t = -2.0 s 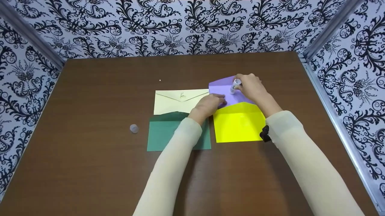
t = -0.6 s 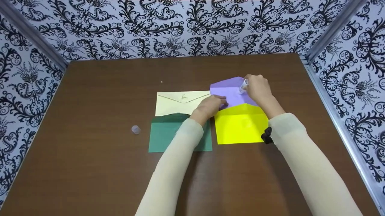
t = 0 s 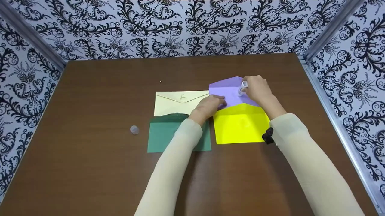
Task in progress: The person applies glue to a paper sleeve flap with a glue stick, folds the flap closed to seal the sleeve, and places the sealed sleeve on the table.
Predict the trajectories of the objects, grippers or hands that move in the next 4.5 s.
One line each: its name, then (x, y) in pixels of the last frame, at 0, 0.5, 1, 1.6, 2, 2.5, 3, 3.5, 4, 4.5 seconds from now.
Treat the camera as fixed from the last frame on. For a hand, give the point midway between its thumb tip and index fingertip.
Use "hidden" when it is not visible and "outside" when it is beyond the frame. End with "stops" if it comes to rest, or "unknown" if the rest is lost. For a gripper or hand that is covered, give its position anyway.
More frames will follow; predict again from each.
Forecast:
white glue stick: (242, 88) (239, 90) (236, 89) (239, 86) (244, 87) (245, 90) (248, 91) (256, 84) (261, 82) (262, 83)
left hand: (225, 107) (225, 107) (225, 107) (225, 107) (225, 107) (224, 107) (224, 107) (224, 108) (224, 95) (223, 93)
right hand: (244, 87) (240, 89) (236, 89) (240, 86) (245, 87) (246, 91) (249, 91) (260, 85) (264, 83) (266, 83)

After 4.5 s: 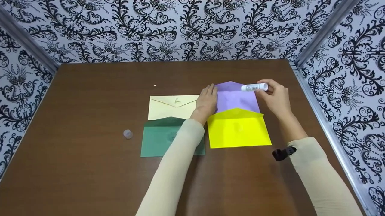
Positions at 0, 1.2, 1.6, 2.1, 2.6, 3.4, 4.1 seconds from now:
white glue stick: (254, 88) (256, 90) (256, 91) (256, 92) (257, 94) stops
left hand: (217, 97) (223, 105) (226, 106) (229, 105) stops
right hand: (258, 88) (260, 91) (260, 92) (260, 92) (261, 94) stops

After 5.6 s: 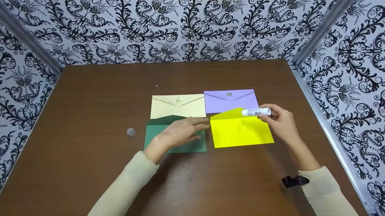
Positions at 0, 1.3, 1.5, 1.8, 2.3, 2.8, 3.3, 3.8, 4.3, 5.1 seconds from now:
white glue stick: (256, 112) (209, 120) (199, 122) (187, 124) (177, 124) (180, 125) (183, 129) (179, 131) (174, 131) (174, 125)
left hand: (205, 134) (165, 147) stops
right hand: (261, 113) (211, 122) (200, 123) (187, 125) (176, 124) (178, 125) (182, 129) (177, 133) (171, 132) (171, 125)

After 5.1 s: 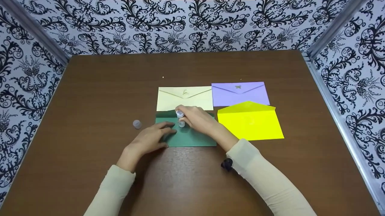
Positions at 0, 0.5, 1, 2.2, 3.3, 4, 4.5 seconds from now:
white glue stick: (180, 118) (187, 120) (185, 125) (188, 118) (182, 124) (186, 117) (188, 122)
right hand: (178, 118) (185, 120) (183, 127) (186, 119) (180, 126) (184, 118) (186, 124)

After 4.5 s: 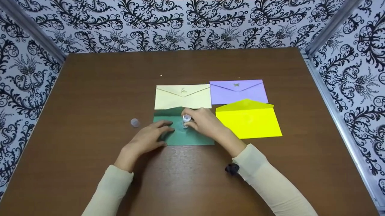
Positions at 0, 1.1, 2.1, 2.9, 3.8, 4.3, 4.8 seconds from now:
white glue stick: (186, 121) (194, 112) (210, 113) (213, 114) (213, 115) (218, 114) (221, 114)
left hand: (172, 139) (172, 139) (184, 123) (184, 131) (189, 142) (189, 144) unknown
right hand: (184, 122) (197, 111) (214, 112) (217, 113) (218, 113) (222, 114) (226, 113)

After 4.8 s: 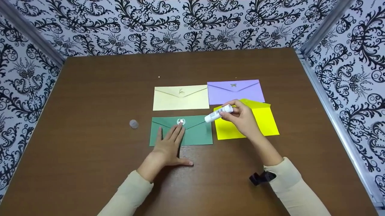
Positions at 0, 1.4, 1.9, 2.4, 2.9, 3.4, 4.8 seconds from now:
white glue stick: (218, 113) (235, 110) (244, 107) (250, 107) (252, 111) (253, 113) (242, 113)
right hand: (223, 113) (240, 109) (249, 107) (254, 107) (255, 110) (254, 112) (241, 112)

